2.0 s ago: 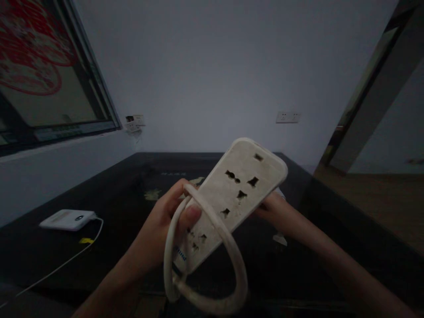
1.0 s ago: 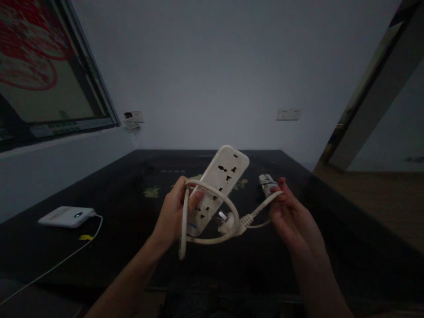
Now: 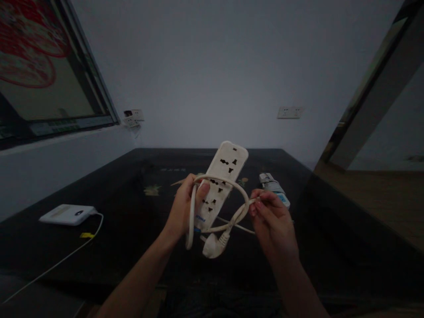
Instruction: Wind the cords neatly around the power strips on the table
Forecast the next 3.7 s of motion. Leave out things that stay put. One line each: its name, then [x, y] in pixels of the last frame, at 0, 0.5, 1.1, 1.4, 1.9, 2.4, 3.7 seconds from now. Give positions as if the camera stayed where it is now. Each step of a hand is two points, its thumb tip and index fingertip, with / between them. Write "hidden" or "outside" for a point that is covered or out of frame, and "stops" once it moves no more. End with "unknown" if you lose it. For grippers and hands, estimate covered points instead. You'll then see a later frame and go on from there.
white power strip with cord and plug: [221, 184] [217, 180] [222, 179] [225, 178] [227, 175] [226, 175] [225, 188]
left hand: [209, 182]/[204, 191] [208, 178]/[205, 186] [212, 177]/[208, 185] [215, 178]/[209, 186] [214, 177]/[210, 185] [215, 177]/[211, 184] [218, 185]/[215, 188]
right hand: [255, 203]/[260, 197] [244, 219]/[248, 199] [217, 236]/[210, 233] [227, 226]/[216, 221] [223, 222]/[217, 223] [201, 231]/[205, 228] [231, 228]/[221, 227]

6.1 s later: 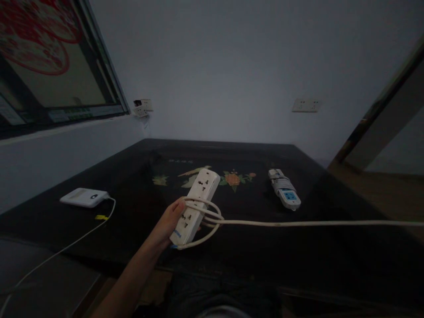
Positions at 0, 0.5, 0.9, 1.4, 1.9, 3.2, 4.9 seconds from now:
white power strip with cord and plug: [197, 206] [198, 206] [208, 205] [214, 210] [219, 212] [216, 210] [189, 215]
left hand: [188, 201]/[195, 201] [191, 205]/[194, 203] [198, 202]/[203, 204] [206, 211]/[206, 199] [211, 216]/[205, 195] [207, 213]/[203, 198] [179, 218]/[180, 202]

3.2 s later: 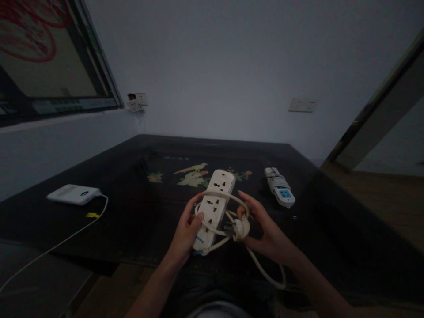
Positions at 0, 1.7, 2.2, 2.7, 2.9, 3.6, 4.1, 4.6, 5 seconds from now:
white power strip with cord and plug: [215, 208] [187, 213] [213, 218] [225, 212] [242, 230] [266, 261] [246, 238] [248, 246] [249, 248]
left hand: [206, 211]/[201, 195] [177, 216]/[177, 200] [203, 222]/[205, 200] [214, 216]/[217, 194] [225, 233]/[231, 205] [235, 277]/[248, 236] [220, 255]/[221, 216] [221, 262]/[226, 226] [223, 266]/[228, 228]

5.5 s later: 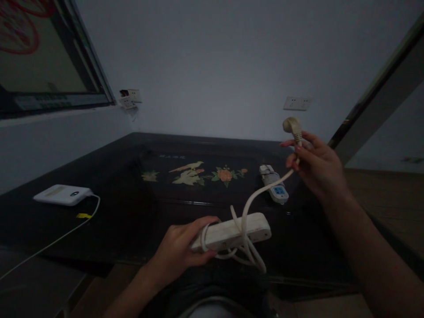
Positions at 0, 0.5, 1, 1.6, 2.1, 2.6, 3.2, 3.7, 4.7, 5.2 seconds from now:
white power strip with cord and plug: [231, 234] [226, 228] [228, 230] [217, 227] [220, 223] [213, 216] [210, 219] [208, 211] [210, 212] [218, 230]
left hand: [213, 250]/[216, 220] [204, 238]/[205, 220] [208, 241]/[213, 220] [210, 239]/[204, 216] [210, 236]/[205, 213] [208, 229]/[199, 206] [206, 224]/[203, 203] [203, 214]/[203, 204] [203, 209]/[198, 208] [215, 224]/[212, 216]
right hand: [292, 149]/[295, 136] [265, 199]/[254, 198] [246, 202]/[244, 209] [213, 231]/[211, 204] [217, 228]/[216, 206] [214, 209]/[210, 194] [203, 213]/[193, 204] [143, 283]/[139, 278] [296, 206]/[277, 208] [273, 146]/[241, 156]

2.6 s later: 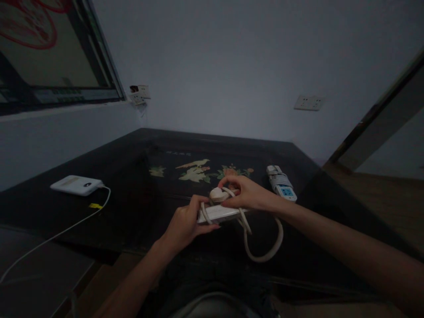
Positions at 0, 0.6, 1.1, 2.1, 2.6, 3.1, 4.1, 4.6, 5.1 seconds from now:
white power strip with cord and plug: [221, 213] [218, 216] [217, 208] [220, 209] [228, 227] [221, 219] [210, 198] [214, 202] [210, 201]
left hand: [216, 225]/[207, 202] [213, 221]/[211, 200] [211, 211]/[210, 201] [212, 206]/[206, 204] [223, 221]/[220, 212] [220, 214]/[218, 208] [199, 208]/[204, 196] [204, 204]/[205, 198] [200, 200]/[203, 196]
right hand: [223, 206]/[218, 191] [213, 209]/[203, 199] [159, 272]/[153, 267] [317, 206]/[296, 207] [291, 144]/[256, 153] [223, 182]/[220, 179] [213, 296]/[210, 258] [239, 246]/[231, 234] [234, 249]/[237, 230]

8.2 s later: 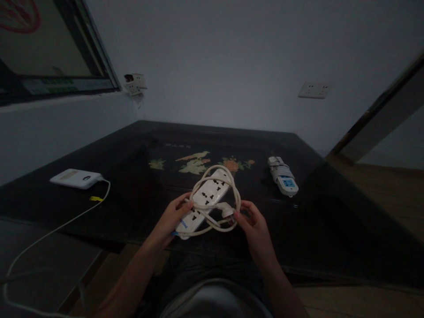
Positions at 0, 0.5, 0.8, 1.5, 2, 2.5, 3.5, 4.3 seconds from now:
right hand: [232, 212]/[236, 207] [229, 218]/[236, 204] [229, 217]/[236, 207] [228, 218]/[234, 208] [225, 216]/[235, 207] [225, 216]/[234, 214] [228, 214]/[234, 203] [234, 190]/[230, 179]

